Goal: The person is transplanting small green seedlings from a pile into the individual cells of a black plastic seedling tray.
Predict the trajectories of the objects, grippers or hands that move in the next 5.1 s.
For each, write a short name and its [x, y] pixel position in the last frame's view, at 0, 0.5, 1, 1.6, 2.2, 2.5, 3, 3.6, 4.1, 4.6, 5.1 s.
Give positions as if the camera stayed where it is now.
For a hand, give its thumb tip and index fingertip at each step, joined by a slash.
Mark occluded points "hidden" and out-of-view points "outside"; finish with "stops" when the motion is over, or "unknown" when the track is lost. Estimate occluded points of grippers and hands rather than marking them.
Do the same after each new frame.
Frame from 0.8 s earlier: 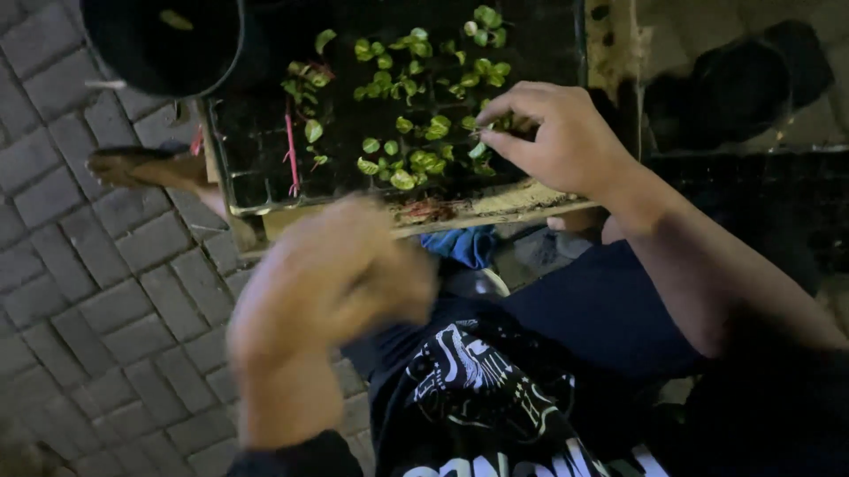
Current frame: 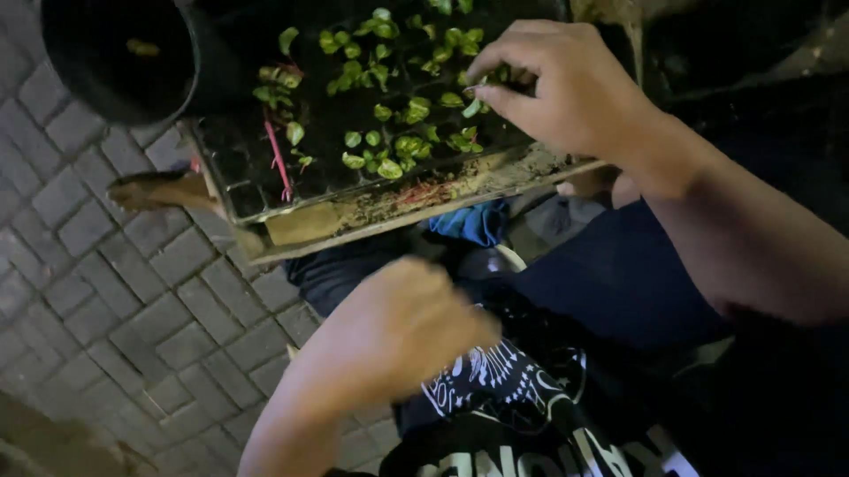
small green seedling: [478, 97] [483, 116] [495, 105] [490, 124] [489, 111] [476, 123] [474, 122] [486, 127] [491, 129] [486, 130] [478, 131]
left hand: [473, 351]/[473, 351] [745, 454]/[769, 430] unknown
right hand: [484, 94]/[480, 76] [491, 114]/[482, 101] [511, 101]/[500, 86] [500, 133]/[490, 110] [503, 119]/[485, 77] [491, 140]/[476, 113] [487, 133]/[480, 115] [468, 152]/[451, 114] [475, 150]/[467, 129] [478, 139]/[469, 133] [474, 139]/[461, 131]

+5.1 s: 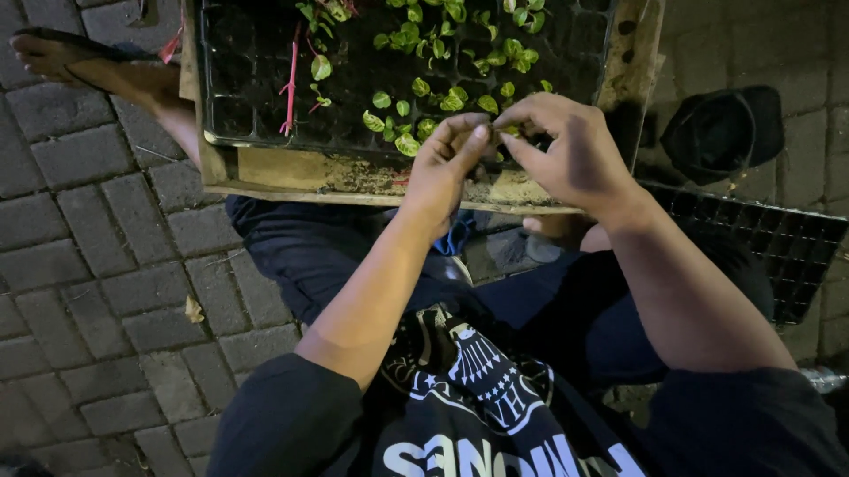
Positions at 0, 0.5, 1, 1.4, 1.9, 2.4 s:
small green seedling: [503, 131] [497, 137] [493, 135] [492, 132] [483, 128] [504, 122]
left hand: [482, 133]/[486, 126] [486, 132]/[484, 126] [487, 135]/[483, 125] [490, 133]/[484, 122] [451, 130]/[448, 108] [319, 84]/[325, 72]
right hand: [504, 135]/[496, 122] [499, 142]/[489, 122] [499, 132]/[490, 119] [488, 142]/[483, 119] [495, 135]/[486, 127] [513, 135]/[510, 120]

